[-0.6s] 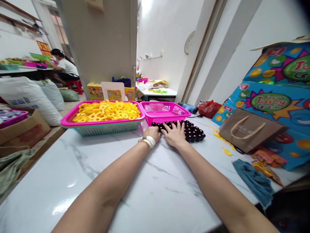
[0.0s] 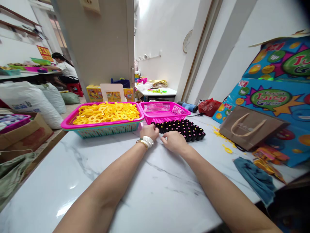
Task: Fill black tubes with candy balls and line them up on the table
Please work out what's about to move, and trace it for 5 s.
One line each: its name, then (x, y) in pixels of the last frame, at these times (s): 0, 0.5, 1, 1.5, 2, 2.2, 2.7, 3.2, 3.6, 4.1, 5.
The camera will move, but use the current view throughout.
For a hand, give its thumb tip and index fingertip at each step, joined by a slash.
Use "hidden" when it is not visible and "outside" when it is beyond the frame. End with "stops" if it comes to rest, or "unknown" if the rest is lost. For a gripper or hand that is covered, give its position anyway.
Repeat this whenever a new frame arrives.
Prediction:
black tube: hidden hidden hidden outside outside outside outside (167, 204) stops
left hand: (156, 129)/(155, 131) (153, 127)/(151, 126) (149, 212)/(150, 196) outside unknown
right hand: (163, 138)/(163, 139) (162, 140)/(160, 137) (152, 179)/(147, 164) outside outside outside outside (173, 229)/(170, 203) outside outside outside

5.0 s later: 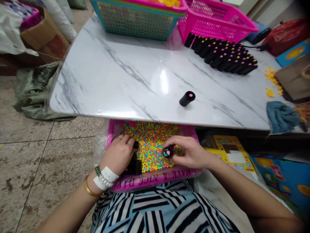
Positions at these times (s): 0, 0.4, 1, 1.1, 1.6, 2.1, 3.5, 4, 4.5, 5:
black tube: (168, 152) (199, 100) stops
black tube: (136, 146) (147, 144) (154, 159) (154, 152) (160, 158) hidden (174, 150) (173, 154) (161, 156) (169, 161)
black tube: hidden hidden hidden hidden (141, 166) (139, 164) (142, 162) (141, 160) (142, 158) (144, 160)
left hand: (134, 148)/(135, 142) (146, 150)/(146, 141) (151, 155)/(149, 146) (147, 161)/(144, 150) (142, 174)/(138, 166) (142, 171)/(143, 166) (145, 168)/(149, 160) (145, 166)/(149, 159) stops
right hand: (173, 156)/(165, 148) (200, 108)/(205, 97) (156, 160)/(148, 153) (158, 155)/(151, 148) (163, 162)/(154, 156) (165, 157)/(163, 156) (175, 155)/(171, 146) (177, 158)/(173, 150) (164, 157)/(161, 155) (175, 165)/(168, 157)

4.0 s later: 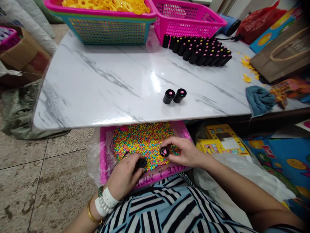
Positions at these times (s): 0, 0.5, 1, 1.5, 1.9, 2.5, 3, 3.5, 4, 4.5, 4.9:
black tube: (169, 96) (169, 96) (169, 96) (169, 96) (168, 95) (223, 65) (219, 59) hidden hidden hidden hidden
black tube: (180, 96) (180, 96) (180, 96) (180, 96) (179, 92) (230, 64) (224, 60) hidden hidden hidden hidden
black tube: (165, 151) (156, 155) (162, 159) (191, 95) (187, 96) (234, 65) (228, 61) hidden hidden hidden hidden
black tube: (141, 163) (142, 161) (144, 162) hidden hidden hidden hidden (136, 150) stops
black tube: hidden hidden hidden hidden hidden hidden hidden hidden hidden (147, 163) (151, 153)
black tube: hidden hidden hidden hidden hidden hidden hidden hidden (116, 179) (124, 168) (130, 160)
right hand: (169, 154)/(164, 147) (159, 156)/(156, 154) (168, 161)/(161, 155) (191, 101)/(191, 92) (181, 101)/(178, 86) (225, 71)/(224, 64) (223, 66)/(235, 53) (199, 139)/(192, 131) (146, 162)/(142, 160) (150, 164)/(140, 163) (156, 155)/(148, 153)

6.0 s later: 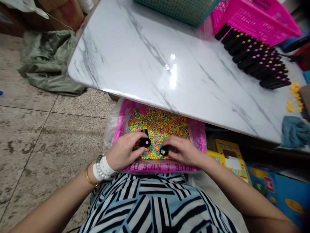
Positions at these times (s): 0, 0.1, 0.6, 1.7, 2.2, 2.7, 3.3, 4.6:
black tube: (144, 133) (144, 133) hidden (146, 137) (144, 136) (145, 135) (147, 136) (159, 144)
black tube: (165, 150) (171, 148) (223, 99) (226, 95) stops
black tube: (144, 142) (145, 142) (155, 142) (166, 148) (168, 149) (219, 136) (236, 100) (239, 103)
left hand: (145, 148)/(147, 139) (145, 147)/(147, 138) (155, 147)/(156, 138) (152, 144)/(152, 132) (151, 136)/(152, 132) (152, 140)/(151, 131) (156, 143)/(156, 133) (137, 153)/(139, 150)
right hand: (168, 151)/(161, 148) (172, 150)/(167, 145) (221, 105)/(227, 97) (168, 150)/(160, 146) (169, 154)/(163, 146) (211, 140)/(212, 128) (236, 110)/(243, 102) (161, 145)/(155, 141)

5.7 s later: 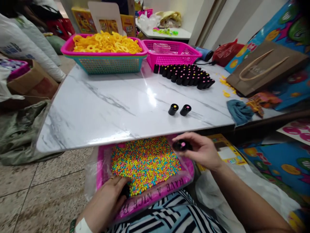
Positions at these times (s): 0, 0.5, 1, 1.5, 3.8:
black tube: (181, 146) (196, 111) (196, 111) (196, 111) (198, 86)
black tube: (173, 109) (173, 109) (173, 109) (173, 109) (187, 85)
black tube: (186, 110) (186, 110) (186, 110) (186, 110) (192, 86)
black tube: (125, 189) (132, 176) (150, 171) (149, 189) hidden
left hand: (121, 194)/(131, 182) (133, 180)/(133, 171) (135, 187)/(135, 174) (136, 187)/(136, 179) (190, 93)/(183, 85)
right hand: (179, 152)/(177, 139) (192, 125)/(195, 114) (151, 169)/(146, 161) (152, 188)/(143, 190) (195, 91)/(203, 84)

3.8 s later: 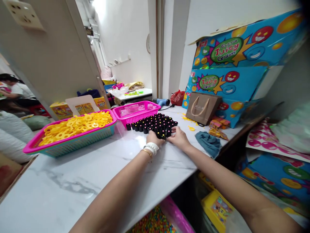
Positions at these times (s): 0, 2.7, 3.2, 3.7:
right hand: (168, 138)/(171, 130) outside unknown

